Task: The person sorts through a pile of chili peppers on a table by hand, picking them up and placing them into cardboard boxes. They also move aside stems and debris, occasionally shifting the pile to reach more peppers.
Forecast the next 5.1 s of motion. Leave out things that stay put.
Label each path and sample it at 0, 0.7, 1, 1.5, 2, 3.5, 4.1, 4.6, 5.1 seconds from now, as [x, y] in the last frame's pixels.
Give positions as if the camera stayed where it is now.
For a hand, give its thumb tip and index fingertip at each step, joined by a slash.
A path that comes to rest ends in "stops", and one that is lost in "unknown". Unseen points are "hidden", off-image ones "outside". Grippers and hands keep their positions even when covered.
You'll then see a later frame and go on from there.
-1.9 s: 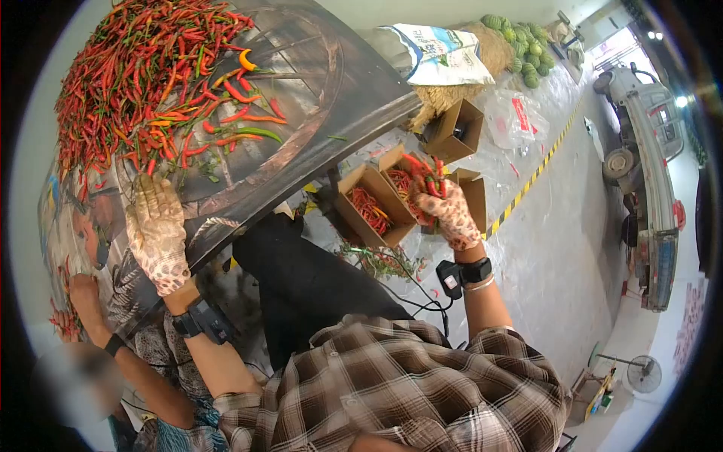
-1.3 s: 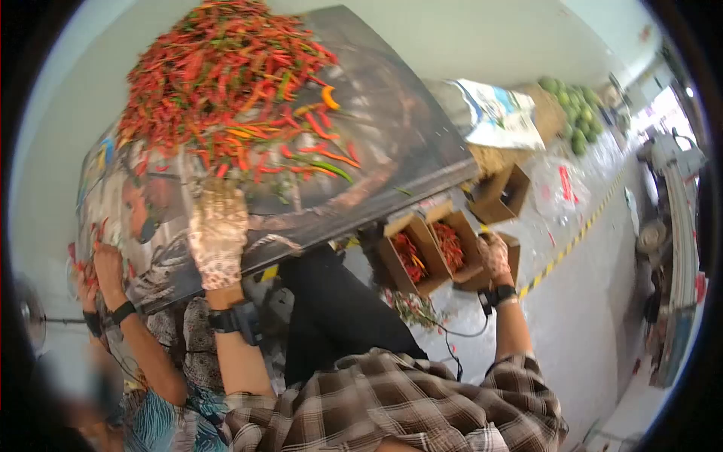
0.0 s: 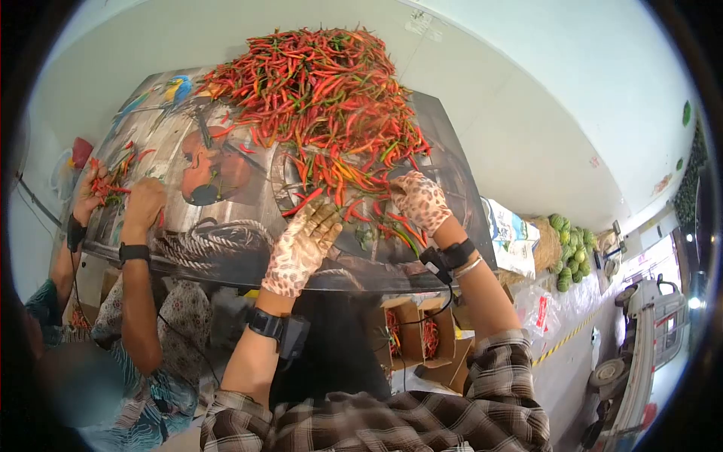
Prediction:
left hand: [302, 209]/[319, 199] [303, 212]/[319, 203] [303, 213]/[321, 202] [304, 213]/[322, 201] [303, 213]/[318, 200] [292, 210]/[305, 196] [294, 212]/[307, 200] [295, 212]/[309, 200] [295, 210]/[304, 195]
right hand: [396, 196]/[393, 185] [388, 183]/[389, 172] [398, 173]/[401, 164] [404, 185]/[408, 174] [390, 168]/[395, 157] [327, 185]/[314, 169] [346, 202]/[333, 194] [303, 167]/[310, 157] [325, 141]/[326, 136]

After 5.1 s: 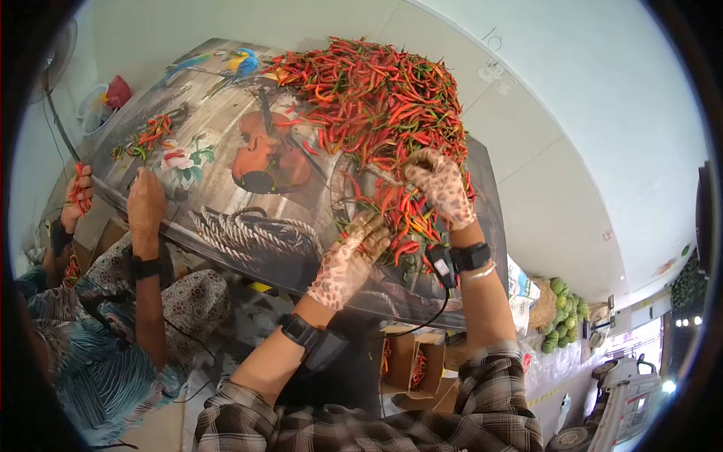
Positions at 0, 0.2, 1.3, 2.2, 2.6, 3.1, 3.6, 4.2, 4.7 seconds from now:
left hand: [361, 228]/[369, 214] [360, 229]/[369, 217] [351, 225]/[372, 225] [353, 225]/[371, 226] [353, 225]/[368, 223] [345, 223]/[361, 220] stops
right hand: [408, 171]/[408, 165] [379, 223]/[373, 213] [369, 277]/[360, 266] [383, 161]/[382, 145] [410, 193]/[409, 185] [440, 220]/[434, 220] [436, 241]/[434, 235] [444, 223]/[440, 217] [388, 233]/[391, 220]

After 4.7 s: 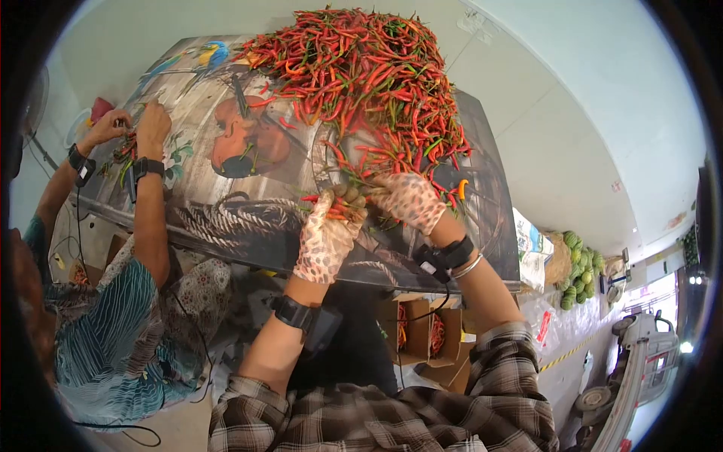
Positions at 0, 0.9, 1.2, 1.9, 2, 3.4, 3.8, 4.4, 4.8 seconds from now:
left hand: [325, 194]/[340, 189] [339, 198]/[350, 186] [337, 196]/[347, 187] [337, 197]/[345, 192] [335, 196]/[346, 194] [336, 197]/[345, 194] [337, 198]/[348, 194] [340, 199]/[352, 192] [334, 191]/[352, 185]
right hand: [375, 198]/[379, 184] [373, 201]/[371, 190] [375, 203]/[367, 188] [389, 155]/[389, 149] [396, 152]/[391, 148] [418, 153]/[409, 152] [405, 159]/[396, 156] [360, 199]/[353, 189] [381, 187]/[368, 176]

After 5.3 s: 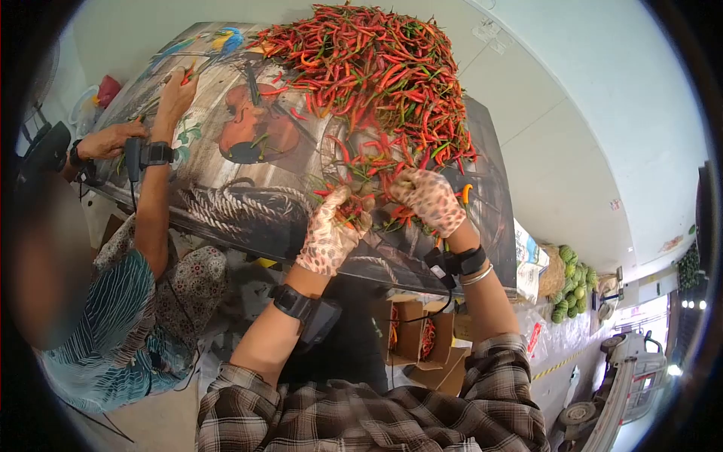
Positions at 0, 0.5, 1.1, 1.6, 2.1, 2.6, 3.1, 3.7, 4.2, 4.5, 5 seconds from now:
right hand: [396, 190]/[398, 183] [390, 204]/[392, 188] [393, 172]/[396, 159] [384, 176]/[383, 162] [387, 158]/[393, 150] [413, 169]/[403, 153] [401, 166]/[397, 166] [386, 211]/[387, 202] [350, 212]/[363, 175] [344, 221]/[353, 189] [346, 218]/[349, 199]

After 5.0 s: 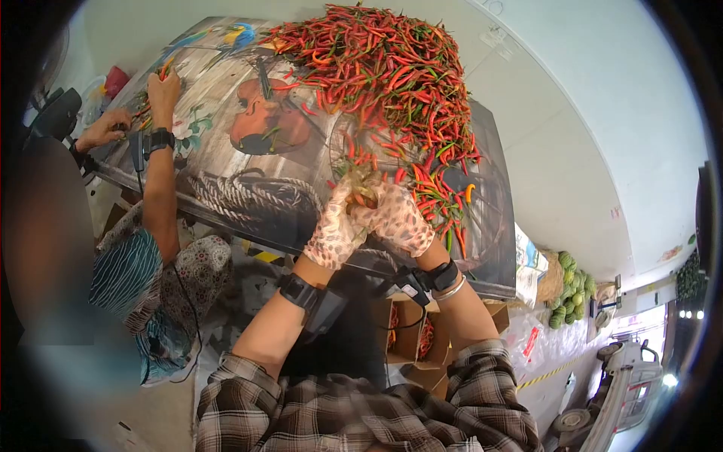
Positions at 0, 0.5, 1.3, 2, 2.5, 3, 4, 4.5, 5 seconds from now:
bunch of red chili peppers: [365, 195] [460, 211] [485, 336] hidden hidden hidden hidden hidden hidden
left hand: [346, 177]/[368, 170] [337, 173]/[372, 168] [326, 225]/[334, 208] [353, 237]/[355, 232] [365, 246]/[368, 250] [358, 225]/[359, 217] [337, 144]/[328, 133] [345, 147]/[323, 133] [282, 135]/[282, 126]
right hand: [354, 210]/[357, 192] [454, 211]/[449, 197] [479, 336]/[476, 330] [477, 332]/[473, 334] [469, 265]/[473, 259] [464, 263]/[468, 256] [464, 263]/[467, 259] [460, 262]/[465, 261] [467, 264]/[471, 262]

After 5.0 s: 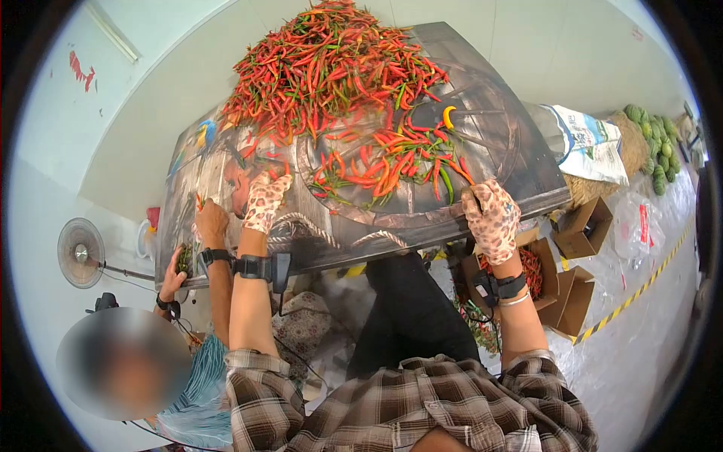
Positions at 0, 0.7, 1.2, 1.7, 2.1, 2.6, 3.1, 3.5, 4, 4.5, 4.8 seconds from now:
red chili pepper: hidden hidden hidden hidden hidden hidden [341, 169] [348, 164] [336, 158] [359, 156] [344, 153]
left hand: [272, 184]/[270, 177] [304, 172]/[293, 170] [303, 155]/[293, 154] [308, 165]/[306, 151] [331, 169]/[302, 154] [312, 161]/[311, 160] [328, 182]/[316, 172] [357, 177]/[344, 163] [348, 174]/[341, 162] [374, 169]/[359, 145] [359, 162]/[347, 149]

